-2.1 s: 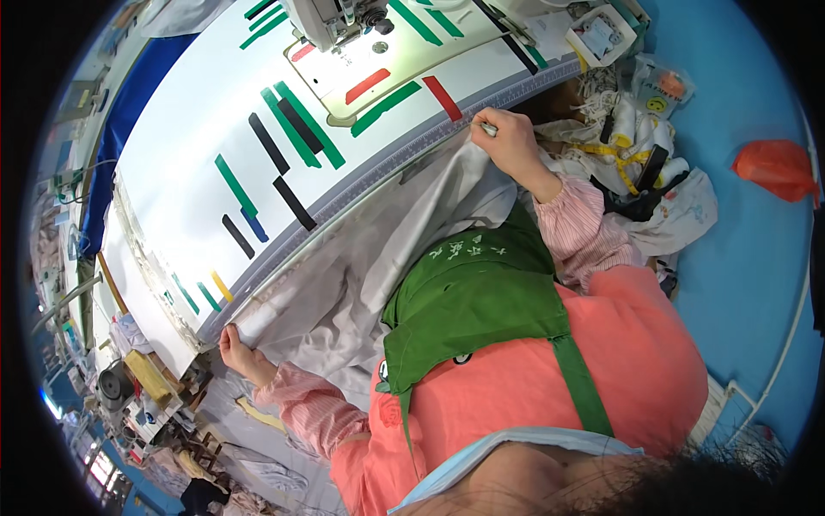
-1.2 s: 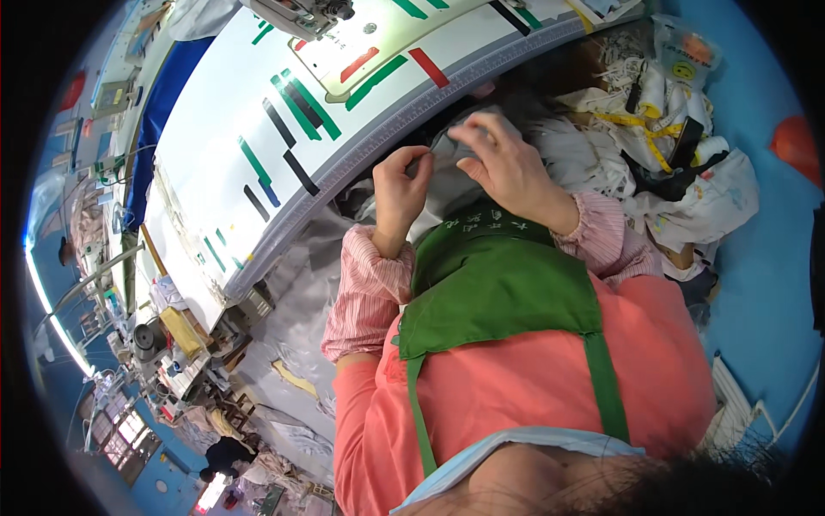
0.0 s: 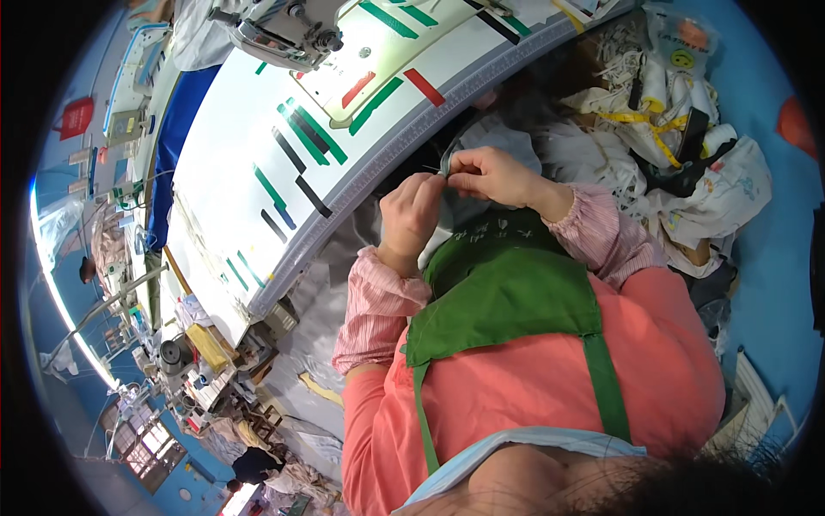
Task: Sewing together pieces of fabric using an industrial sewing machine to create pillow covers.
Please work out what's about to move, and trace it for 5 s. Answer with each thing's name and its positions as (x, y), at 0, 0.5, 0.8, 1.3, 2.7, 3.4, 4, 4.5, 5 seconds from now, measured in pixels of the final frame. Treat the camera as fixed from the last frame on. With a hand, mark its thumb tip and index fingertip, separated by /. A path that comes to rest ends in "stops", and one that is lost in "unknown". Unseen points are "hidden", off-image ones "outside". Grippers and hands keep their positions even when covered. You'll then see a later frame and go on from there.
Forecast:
light grey and green fabric pillow cover: (464, 161) (459, 182) (439, 195) (404, 146) (379, 162) (387, 170) (377, 166) (379, 166) (386, 164)
left hand: (433, 184)/(437, 181) (394, 163)/(394, 161) (395, 156)/(394, 153) (326, 94)/(322, 95) (339, 102)/(337, 93) (348, 107)/(340, 110) (348, 111)/(342, 106) (347, 110)/(345, 108) (352, 102)/(349, 107)
right hand: (450, 183)/(451, 188) outside (431, 151)/(406, 117) (451, 35)/(448, 18) (355, 92)/(354, 88) (363, 92)/(369, 94) (367, 94)/(361, 89) (368, 91)/(371, 89) (366, 88)/(375, 86)

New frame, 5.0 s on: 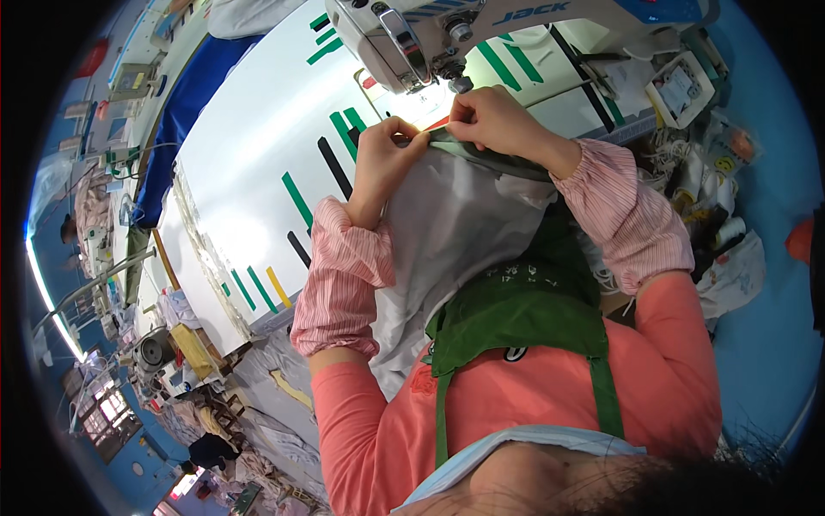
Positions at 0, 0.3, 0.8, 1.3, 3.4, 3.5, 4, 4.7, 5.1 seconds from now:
light grey and green fabric pillow cover: (451, 219) (451, 211) (449, 229) (454, 214) (464, 227) (466, 232) (465, 271) (463, 290) (465, 287)
left hand: (426, 137)/(419, 140) (418, 122)/(408, 124) (424, 151)/(418, 150) (421, 132)/(416, 135) (413, 115)/(406, 115) (424, 135)/(415, 135) (460, 222)/(461, 208) (463, 246)/(459, 238) (463, 245)/(459, 239)
right hand: (450, 128)/(459, 128) (440, 106)/(447, 103) (461, 137)/(472, 141) (449, 124)/(464, 123) (444, 137)/(454, 110) (464, 168)/(470, 149) (513, 209)/(512, 204) (523, 247)/(524, 233) (523, 234)/(530, 228)

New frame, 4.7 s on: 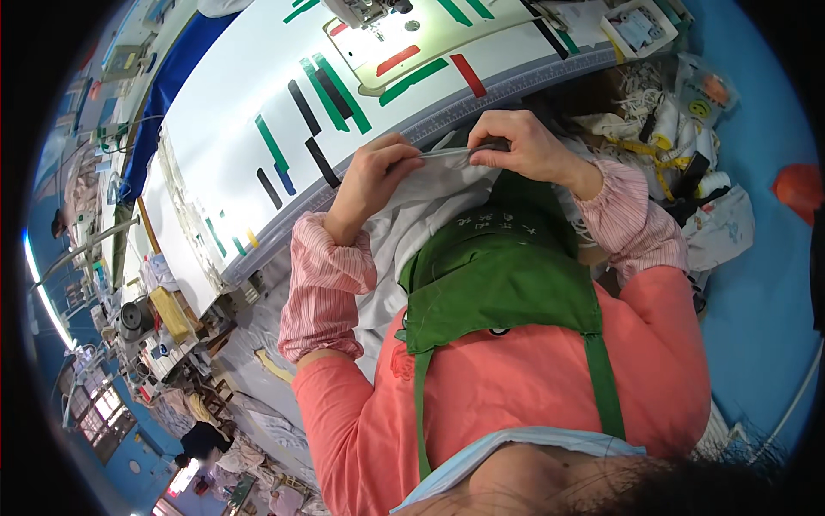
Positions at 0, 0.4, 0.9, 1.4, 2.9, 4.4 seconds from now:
light grey and green fabric pillow cover: (419, 206) (421, 202) (429, 151) (420, 124) stops
left hand: (418, 162)/(414, 156) (417, 160)/(414, 155) (392, 88)/(387, 94) (378, 51)/(365, 59) (378, 53)/(366, 59) (364, 39)/(355, 34)
right hand: (478, 159)/(477, 145) (476, 144)/(483, 138) (438, 68)/(438, 64) (409, 33)/(415, 28) (414, 14)/(418, 9) (411, 38)/(408, 36)

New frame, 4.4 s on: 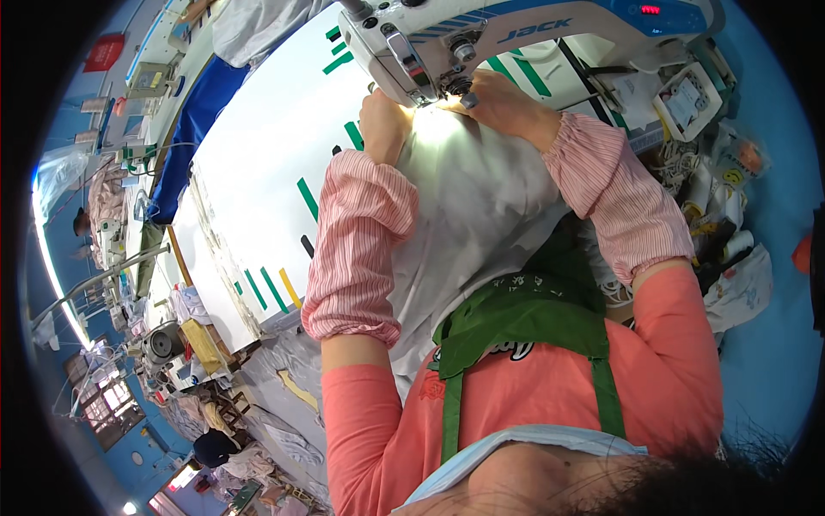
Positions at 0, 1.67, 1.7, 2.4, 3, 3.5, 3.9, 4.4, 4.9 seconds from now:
light grey and green fabric pillow cover: (464, 200) (432, 256) (414, 263) (346, 179) (333, 160) (348, 167) (342, 138) (275, 257) (325, 210)
left hand: (411, 99)/(401, 91) (279, 392)/(274, 381) (244, 388)/(238, 379) (313, 226)/(286, 209) (465, 171)/(454, 140) (357, 148)/(339, 134) (236, 148)/(222, 174) (161, 403)/(154, 389) (321, 253)/(290, 232)
right hand: (462, 108)/(460, 105) (546, 182)/(538, 168) (537, 190)/(529, 177) (474, 252)/(472, 252) (485, 254)/(478, 247) (497, 253)/(488, 250) (529, 243)/(510, 234) (481, 253)/(462, 242) (490, 263)/(483, 258)

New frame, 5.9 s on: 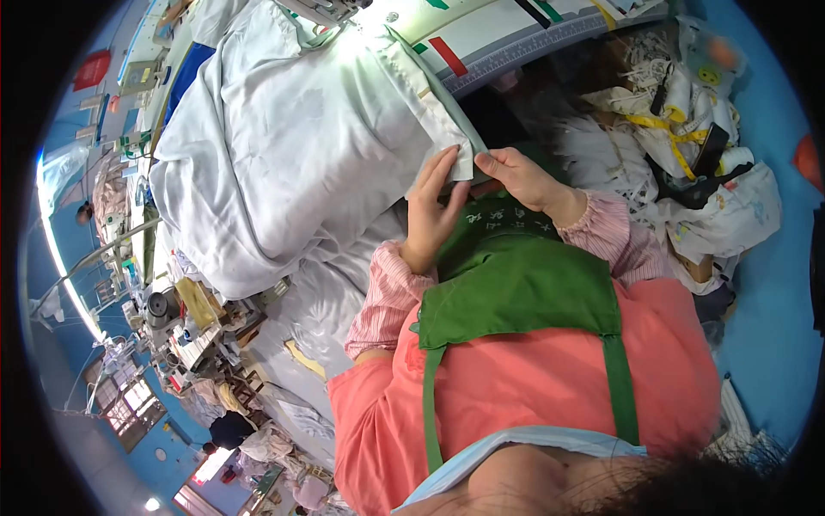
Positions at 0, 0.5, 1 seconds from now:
light grey and green fabric pillow cover: (303, 148) (299, 139) (302, 128)
right hand: (478, 156)/(459, 168) (467, 176)/(463, 181) (479, 188)/(490, 198)

